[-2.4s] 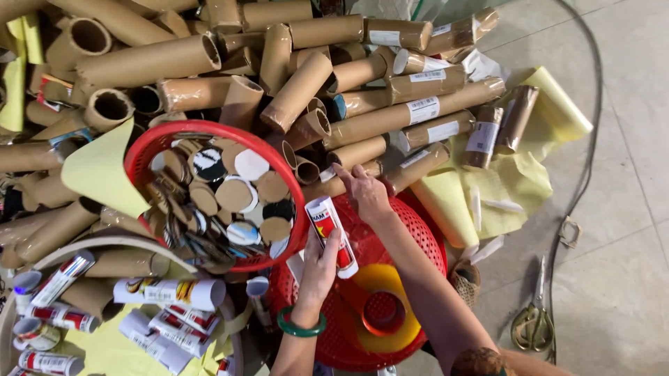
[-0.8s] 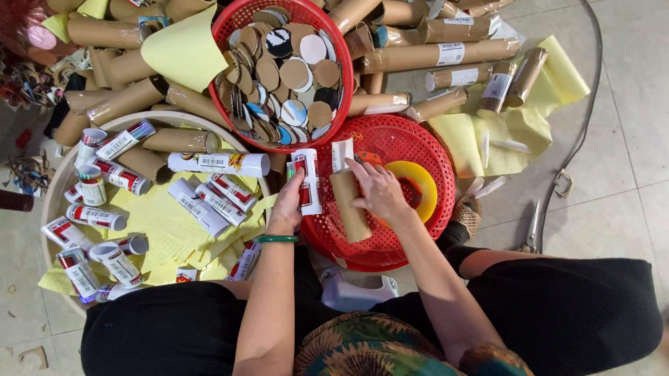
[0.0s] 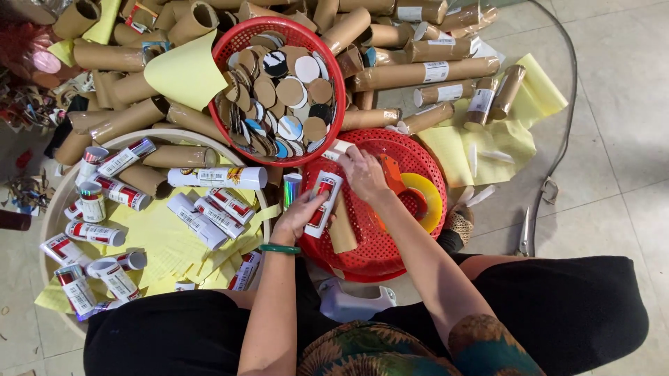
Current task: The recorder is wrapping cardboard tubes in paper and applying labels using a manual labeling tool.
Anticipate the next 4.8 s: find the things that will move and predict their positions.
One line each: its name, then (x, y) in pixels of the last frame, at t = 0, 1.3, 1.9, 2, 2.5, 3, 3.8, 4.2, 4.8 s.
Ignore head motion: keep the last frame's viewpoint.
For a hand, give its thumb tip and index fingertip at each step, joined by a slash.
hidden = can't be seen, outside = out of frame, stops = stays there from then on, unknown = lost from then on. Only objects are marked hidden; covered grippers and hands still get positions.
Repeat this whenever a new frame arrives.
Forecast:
red and white rolled decal: (322, 204) (319, 174) (318, 163) (313, 163) (306, 168) (297, 154) (333, 167) (277, 171) (315, 170)
white barcode label: (338, 151) (388, 156) (372, 161) (364, 161) (349, 168) (360, 173) (359, 168) (313, 171) (343, 183)
left hand: (325, 193)/(329, 194) (329, 165)/(326, 159) (338, 164)/(327, 144) (335, 165)/(325, 146) (327, 169)/(319, 150) (322, 162)/(296, 144) (345, 179)/(328, 151) (289, 167)/(286, 158) (341, 174)/(326, 153)
right hand: (346, 166)/(342, 161) (374, 173)/(392, 144) (379, 171)/(376, 169) (380, 169)/(375, 168) (370, 175)/(367, 172) (364, 181)/(363, 177) (359, 180)/(359, 177) (388, 168)/(387, 168) (351, 172)/(346, 158)

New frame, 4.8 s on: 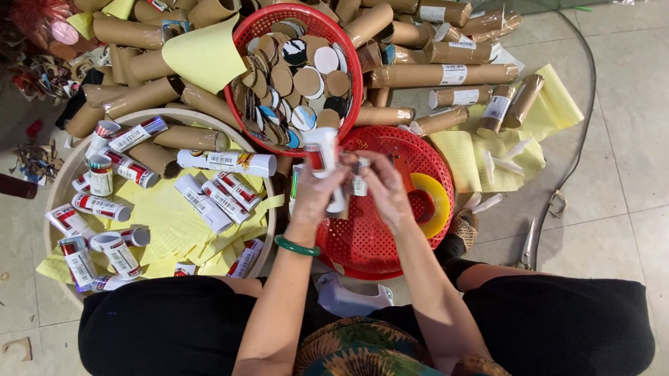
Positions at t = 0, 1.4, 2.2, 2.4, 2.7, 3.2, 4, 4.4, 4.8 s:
red and white rolled decal: (324, 165) (321, 190) (311, 189) (311, 184) (318, 188) (305, 183) (192, 193) (188, 192) (182, 191)
short brown cardboard tube: (342, 193) (342, 193) (343, 185) (335, 186) (335, 190) (332, 183) (297, 189) stops
white barcode label: (360, 178) (349, 185) (342, 186) (337, 185) (340, 189) (339, 182) (325, 184) stops
long white roll with yellow print: (226, 162) (226, 162) (226, 162) (226, 162) (226, 162) (226, 162) (176, 146) stops
bunch of yellow paper sheets: (217, 240) (217, 240) (217, 240) (217, 240) (217, 240) (217, 240) (217, 240) (217, 240) (205, 205)
left hand: (350, 171)/(336, 149) (346, 207)/(315, 190) (330, 185)/(320, 173) (333, 187)/(323, 174) (335, 189)/(324, 175) (326, 184)/(302, 177) (196, 180)/(188, 196) (196, 177)/(185, 199) (192, 178)/(179, 201)
right hand: (360, 170)/(356, 155) (355, 184)/(364, 167) (347, 174)/(351, 164) (342, 179)/(352, 163) (344, 178)/(356, 163) (336, 179)/(349, 153) (230, 163)/(225, 139) (243, 188)/(235, 174) (247, 180)/(237, 179)

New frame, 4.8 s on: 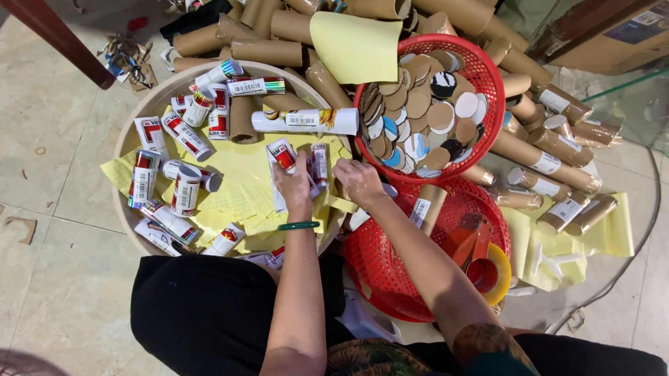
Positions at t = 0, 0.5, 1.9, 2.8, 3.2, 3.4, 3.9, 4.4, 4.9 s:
red and white rolled decal: (285, 160) (303, 153) (447, 236) (411, 184) (443, 201) (431, 218) (423, 223) (430, 226) (432, 229)
long white roll with yellow print: (305, 121) (323, 147) (330, 153) stops
yellow wrapping sheet: hidden (397, 169) (452, 202) (469, 204) (446, 218) (433, 210) (431, 212) (427, 217) (425, 211)
bunch of yellow paper sheets: (328, 193) (385, 222) (367, 219) stops
narrow yellow paper strip: (341, 205) (422, 224) (589, 242) stops
white roll with black print: (278, 188) (264, 177) (293, 186) stops
left hand: (304, 153)/(275, 167) (322, 151)/(301, 149) (465, 250)/(476, 223) (431, 178)/(418, 170) (455, 213)/(440, 194) (435, 233)/(426, 206) (423, 231)/(416, 208) (426, 227)/(421, 214) (421, 224)/(423, 218)
right hand: (350, 179)/(341, 173) (434, 185)/(429, 185) (464, 241)/(464, 219) (463, 251)/(454, 225) (431, 257)/(424, 240) (436, 262)/(439, 257) (435, 267)/(438, 248) (455, 273)/(440, 255) (448, 260)/(452, 256)

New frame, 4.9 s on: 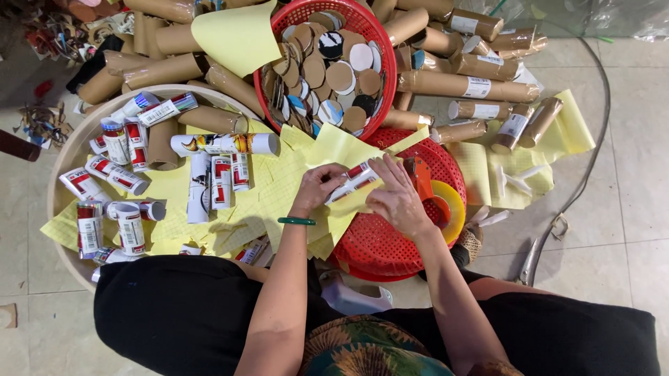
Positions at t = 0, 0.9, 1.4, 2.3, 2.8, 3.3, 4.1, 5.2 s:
short brown cardboard tube: hidden hidden hidden hidden (365, 153) (358, 163) (389, 147) (363, 167)
yellow wrapping sheet: (345, 167) (350, 153) (339, 148) (365, 157) (369, 173) (324, 154) (335, 160) (352, 157)
left hand: (344, 180)/(346, 174) (346, 164)/(341, 181) (346, 155)/(346, 146) (371, 165)/(356, 147) (372, 181)/(366, 157) (339, 164)/(312, 142) (338, 173)/(338, 147) (363, 157)/(366, 126)
right hand: (372, 204)/(373, 199) (360, 173)/(365, 154) (350, 171)/(368, 145) (385, 162)/(379, 152) (372, 174)/(371, 162) (350, 174)/(368, 148) (379, 158)/(361, 136) (359, 187)/(371, 153)

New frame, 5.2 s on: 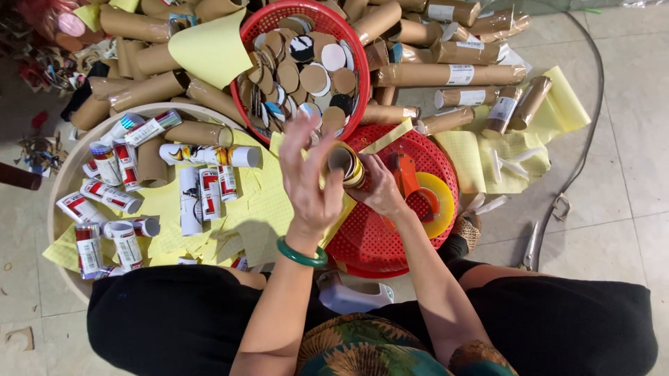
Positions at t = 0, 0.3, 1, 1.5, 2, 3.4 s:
short brown cardboard tube: (350, 169) (360, 172) (354, 170) (353, 174) (347, 179) (365, 173)
yellow wrapping sheet: (340, 160) (343, 160) (353, 160) (353, 167) (347, 175) (363, 173)
left hand: (336, 162)/(333, 132) (360, 159)/(368, 135) (371, 176)/(358, 146) (332, 157)/(355, 154) (346, 179)/(350, 164) (323, 137)/(324, 138)
right hand: (349, 189)/(357, 154) (353, 189)/(361, 153) (357, 171)/(362, 152) (361, 169)/(366, 154) (366, 168)/(358, 162) (384, 170)/(385, 165)

